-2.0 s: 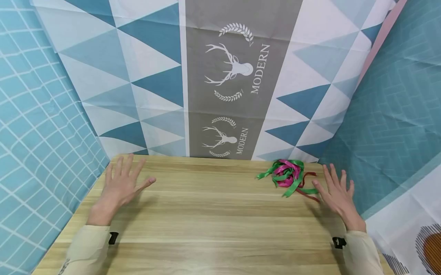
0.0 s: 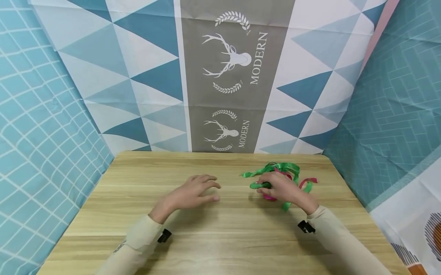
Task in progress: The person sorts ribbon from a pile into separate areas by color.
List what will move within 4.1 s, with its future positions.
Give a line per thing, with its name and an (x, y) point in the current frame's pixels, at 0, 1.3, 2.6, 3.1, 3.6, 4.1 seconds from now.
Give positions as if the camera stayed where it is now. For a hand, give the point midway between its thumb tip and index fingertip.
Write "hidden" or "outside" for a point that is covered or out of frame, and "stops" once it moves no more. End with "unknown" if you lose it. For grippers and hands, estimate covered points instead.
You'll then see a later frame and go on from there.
short green satin ribbon: (259, 185) (250, 189) (239, 174) (232, 172) (226, 163) (221, 161)
long green satin ribbon: (269, 168) (262, 176) stops
bunch of pink satin ribbon: (276, 188) (268, 198) stops
left hand: (215, 193) (218, 193) (184, 171) (170, 162) (152, 151) (147, 151)
right hand: (255, 192) (255, 192) (269, 181) (283, 186) (295, 179) (294, 174)

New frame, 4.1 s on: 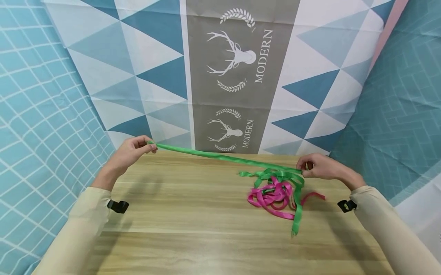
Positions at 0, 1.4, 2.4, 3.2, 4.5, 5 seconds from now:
medium green satin ribbon: (298, 189) (298, 189) (298, 189) (301, 194) (260, 190) (244, 203)
left hand: (150, 148) (151, 157) (153, 145) (190, 172) (236, 202) (231, 204)
right hand: (298, 174) (276, 160) (290, 159) (300, 207) (258, 198) (244, 209)

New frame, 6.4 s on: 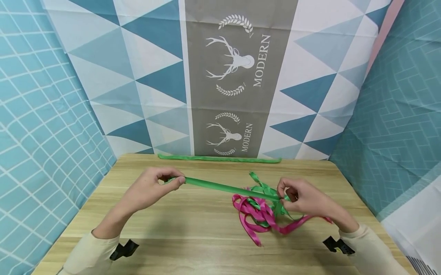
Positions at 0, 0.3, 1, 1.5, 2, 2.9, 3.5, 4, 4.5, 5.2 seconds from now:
medium green satin ribbon: (245, 192) (241, 189) (234, 180) (227, 174) (223, 170) (215, 162) stops
long green satin ribbon: (265, 190) (265, 190) (265, 190) (265, 190) (265, 190) (265, 190) (265, 190) (265, 190) (265, 190) (301, 225)
left hand: (180, 183) (176, 179) (163, 167) (146, 161) (129, 159) (135, 162) (141, 167) (140, 166) unknown
right hand: (279, 202) (272, 202) (271, 194) (287, 190) (302, 182) (289, 163) (285, 168) (284, 167) (294, 166) (281, 202)

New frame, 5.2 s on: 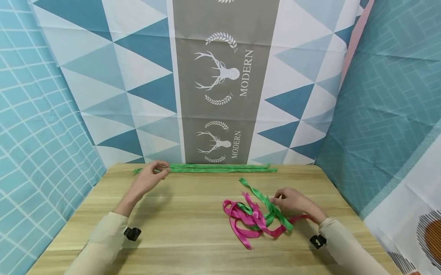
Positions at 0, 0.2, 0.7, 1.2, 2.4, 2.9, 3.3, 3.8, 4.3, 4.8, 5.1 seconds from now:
long green satin ribbon: (273, 210) (272, 211) (268, 211) (258, 197) (241, 200) (253, 187) (257, 187) (249, 194) (242, 199) (241, 197) (244, 193)
left hand: (164, 168) (174, 175) (185, 182) (214, 193) (225, 189) (206, 176) (189, 175) (178, 172) (170, 167) (157, 159) (154, 158)
right hand: (269, 204) (266, 208) (263, 206) (254, 196) (237, 193) (251, 190) (258, 189) (250, 191) (242, 202) (247, 204) (248, 201)

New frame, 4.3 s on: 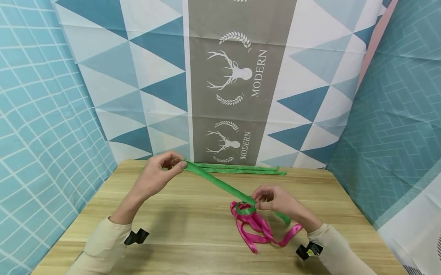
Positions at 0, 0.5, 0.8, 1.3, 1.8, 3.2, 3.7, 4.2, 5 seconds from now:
long green satin ribbon: (251, 201) (250, 199) (253, 195) (246, 203) (252, 186) (241, 168) (237, 166) (230, 167) (227, 173)
left hand: (180, 166) (168, 157) (164, 155) (158, 151) (150, 148) (137, 144) (129, 148) (125, 158) (124, 174)
right hand: (251, 204) (255, 206) (257, 203) (254, 212) (263, 195) (284, 180) (302, 174) (316, 170) (312, 178)

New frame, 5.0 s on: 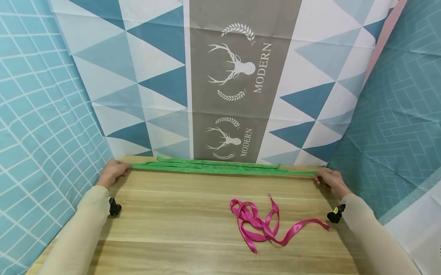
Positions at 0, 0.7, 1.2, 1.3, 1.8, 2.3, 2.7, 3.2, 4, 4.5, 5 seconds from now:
left hand: (122, 171) (120, 171) (112, 151) (119, 146) (183, 174) (195, 197) (179, 178) (171, 176) (168, 175) (173, 168) (202, 185)
right hand: (314, 176) (313, 177) (331, 164) (333, 161) (306, 179) unknown

